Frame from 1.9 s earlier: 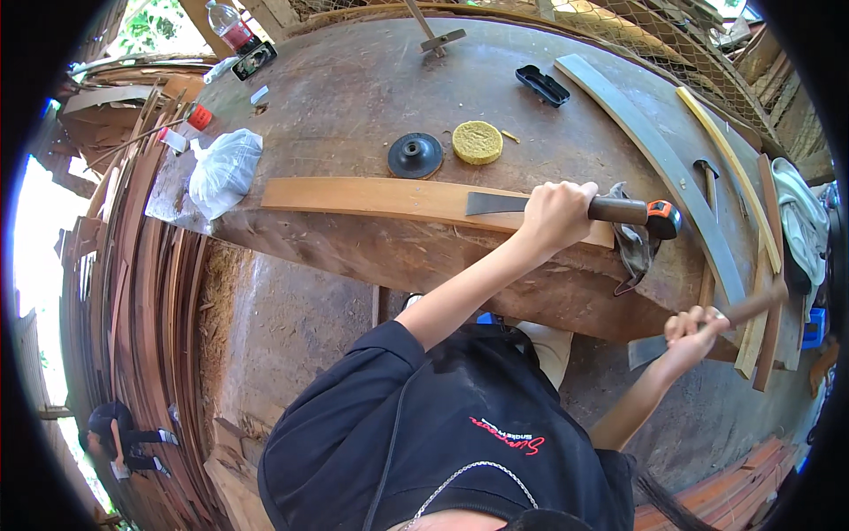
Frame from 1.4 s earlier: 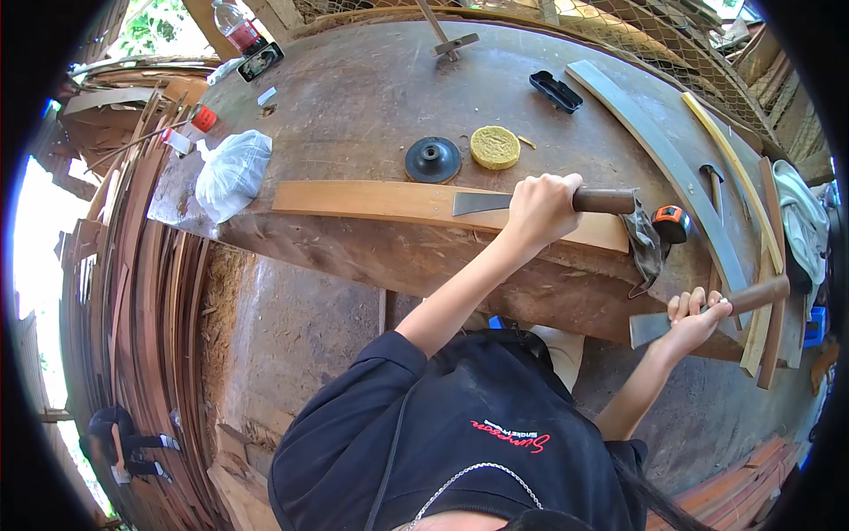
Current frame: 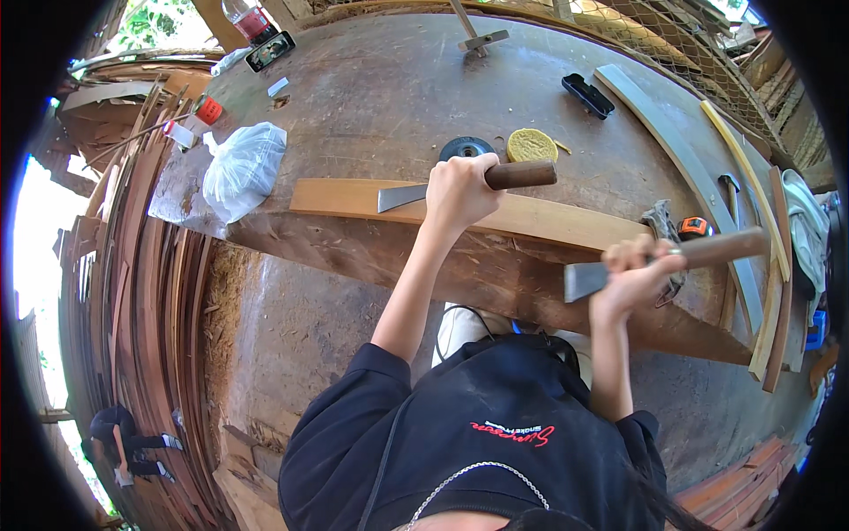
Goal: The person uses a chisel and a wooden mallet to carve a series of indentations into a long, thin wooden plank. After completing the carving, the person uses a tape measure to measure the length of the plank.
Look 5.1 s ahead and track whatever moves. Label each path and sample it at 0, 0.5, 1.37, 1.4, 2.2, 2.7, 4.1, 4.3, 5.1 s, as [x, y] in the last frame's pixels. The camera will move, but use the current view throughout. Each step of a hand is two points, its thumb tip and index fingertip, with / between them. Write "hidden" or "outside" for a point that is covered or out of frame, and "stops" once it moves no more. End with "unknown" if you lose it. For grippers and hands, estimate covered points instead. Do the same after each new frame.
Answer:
chisel with dark wooden handle: [464, 183] [426, 178] [453, 171] [490, 182] [654, 247] [630, 232] [522, 201] [487, 192] [435, 186]
large chisel with wooden handle and metal ferrule: [663, 260] [591, 243] [631, 248] [643, 250] [738, 362] [713, 328] [647, 281] [638, 254] [544, 251]
left hand: [495, 179]/[492, 176] [449, 173]/[446, 169] [462, 166]/[474, 152] [508, 183]/[528, 167] [675, 261]/[679, 248] [652, 244]/[655, 232] [545, 202]/[544, 195] [518, 195]/[517, 184] [458, 184]/[460, 177]
right hand: [675, 251]/[638, 249] [585, 236]/[558, 243] [620, 242]/[604, 247] [637, 250]/[622, 255] [746, 356]/[730, 348] [724, 322]/[702, 319] [652, 267]/[624, 275] [647, 258]/[621, 263] [560, 249]/[541, 264]

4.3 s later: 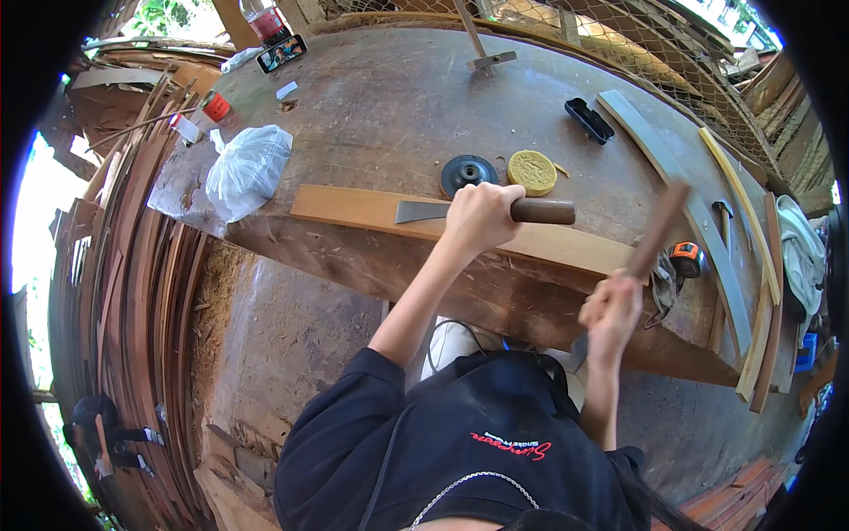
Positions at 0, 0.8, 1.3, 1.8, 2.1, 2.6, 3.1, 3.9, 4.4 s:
chisel with dark wooden handle: [484, 210] [434, 201] [386, 198] [317, 181] [441, 211] [537, 245] [477, 220] [419, 206] [378, 199]
large chisel with wooden handle and metal ferrule: [629, 276] [537, 270] [502, 261] [492, 260] [624, 270] [705, 346] [623, 299] [528, 283] [487, 264]
left hand: [514, 214]/[514, 204] [457, 201]/[460, 194] [413, 197]/[413, 190] [346, 176]/[343, 164] [465, 218]/[485, 198] [559, 258]/[566, 244] [508, 231]/[509, 220] [441, 207]/[444, 198] [398, 196]/[398, 188]
right hand: [638, 280]/[612, 284] [553, 269]/[533, 283] [510, 257]/[501, 272] [490, 260]/[483, 274] [628, 267]/[607, 279] [730, 351]/[701, 329] [631, 308]/[608, 308] [530, 307]/[522, 309] [493, 281]/[484, 278]

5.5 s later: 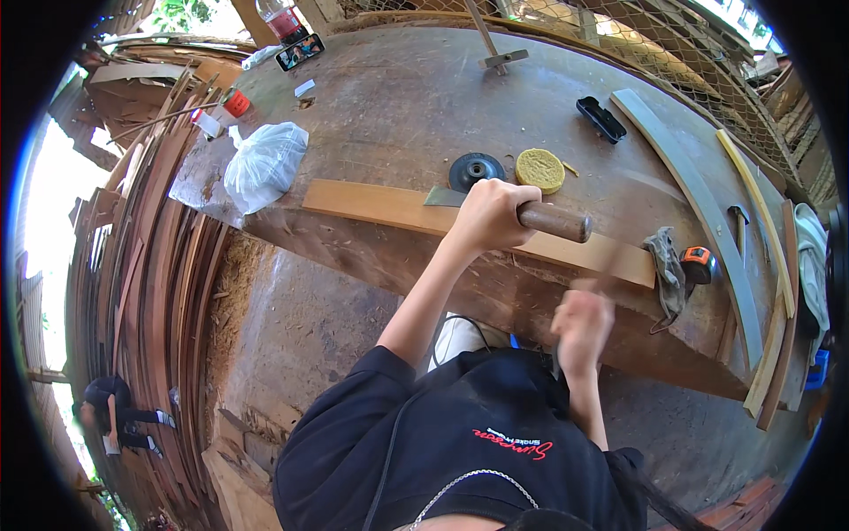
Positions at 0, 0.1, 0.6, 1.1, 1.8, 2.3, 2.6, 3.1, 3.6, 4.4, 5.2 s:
chisel with dark wooden handle: [504, 210] [474, 198] [421, 186] [387, 183] [326, 165] [398, 141] [377, 144] [361, 150] stops
large chisel with wooden handle and metal ferrule: [600, 281] [587, 286] [555, 262] [501, 255] [556, 219] [650, 215] [654, 203] [654, 212] stops
left hand: [525, 212]/[524, 206] [505, 203]/[507, 194] [450, 189]/[448, 181] [408, 184]/[406, 179] [360, 159]/[348, 156] [437, 141]/[430, 113] [411, 145]/[415, 112] [404, 135]/[391, 117] [473, 244]/[464, 197] [456, 163]/[445, 184] [460, 165]/[450, 188]
right hand: [606, 308]/[586, 295] [595, 298]/[576, 294] [567, 271]/[550, 278] [510, 264]/[501, 268] [550, 225]/[560, 229] [640, 216]/[654, 217] [653, 206]/[662, 200] [622, 260]/[635, 242] [616, 285]/[630, 260] [651, 247]/[645, 251] [661, 245]/[654, 249]

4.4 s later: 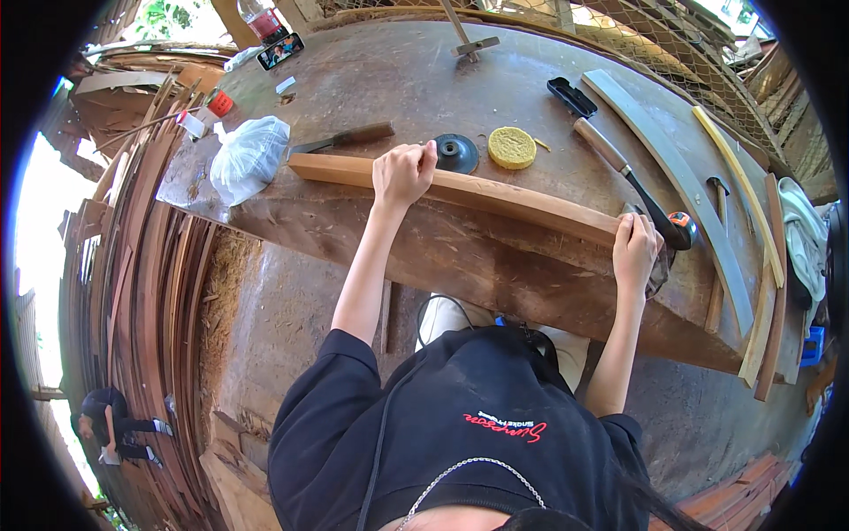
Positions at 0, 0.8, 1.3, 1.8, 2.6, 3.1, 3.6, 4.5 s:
orange and black tape measure: [681, 230] [681, 230] [681, 230] [683, 232] [689, 236] [602, 228] [560, 247] [566, 248]
left hand: [432, 144]/[422, 165] [436, 145]/[428, 169] [435, 145]/[426, 169] [433, 142]/[427, 163] [434, 140]/[430, 164] [530, 191]/[535, 184] [529, 226]/[539, 231] [517, 233]/[529, 244]
right hand: [630, 217]/[625, 222] [640, 215]/[634, 220] [638, 218]/[636, 218] [675, 237]/[698, 237] [681, 242]/[704, 242] [599, 245]/[626, 213] [549, 270]/[577, 227] [592, 243]/[574, 235]

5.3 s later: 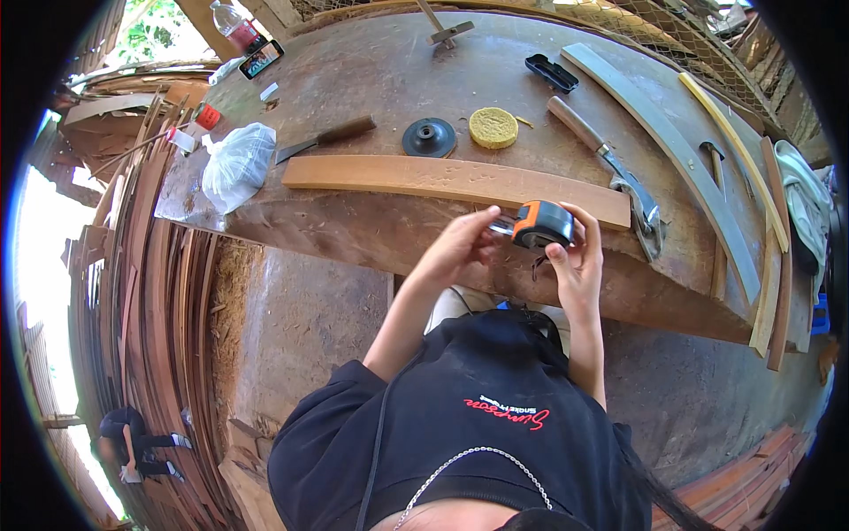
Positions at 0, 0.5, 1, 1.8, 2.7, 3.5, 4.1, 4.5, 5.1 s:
orange and black tape measure: [543, 226] [660, 232] [661, 224] [654, 219] stops
left hand: [491, 206]/[494, 229] [296, 172]/[300, 181] [278, 171]/[276, 181] [275, 174]/[273, 183] [274, 173]/[272, 185] [276, 177]/[279, 190] stops
right hand: [552, 244]/[569, 204] [675, 254]/[675, 217] [676, 237]/[679, 210] [665, 230]/[671, 206] [665, 230]/[672, 208] stops

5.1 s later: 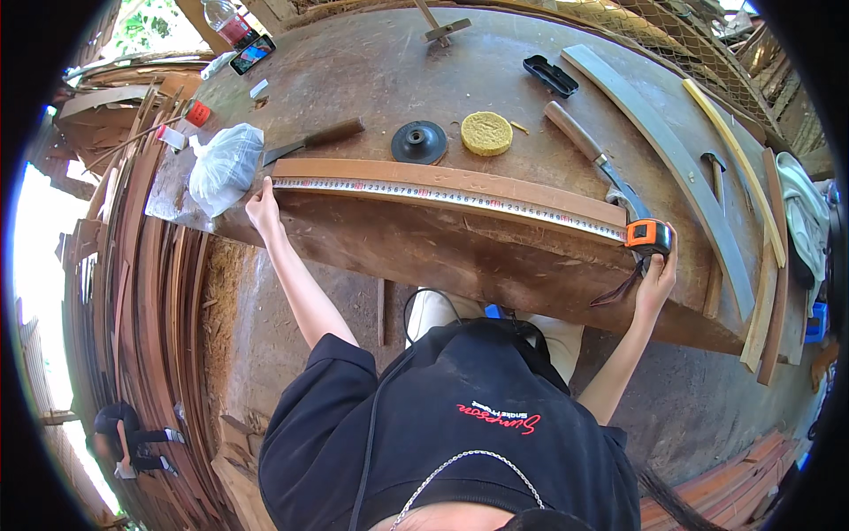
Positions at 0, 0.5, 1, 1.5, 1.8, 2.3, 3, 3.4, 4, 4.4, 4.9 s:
orange and black tape measure: [649, 236] [649, 237] [648, 237] [648, 237] [648, 239] [649, 238] [649, 243] [616, 247] [529, 281] [518, 272] [523, 260]
left hand: [267, 176]/[273, 190] [267, 176]/[272, 190] [266, 176]/[273, 191] [267, 176]/[272, 192] [268, 175]/[274, 193] [268, 175]/[273, 189] [270, 170]/[269, 179] [265, 151]/[273, 158] [516, 169]/[515, 166] [530, 178]/[525, 173] [535, 181]/[521, 174]
right hand: [660, 249]/[670, 227] [659, 249]/[671, 226] [658, 249]/[671, 226] [658, 251]/[671, 227] [661, 256]/[669, 226] [640, 247]/[667, 226] [637, 252]/[670, 230] [600, 262]/[641, 233] [506, 282]/[553, 280] [494, 279]/[539, 270] [499, 269]/[547, 258]

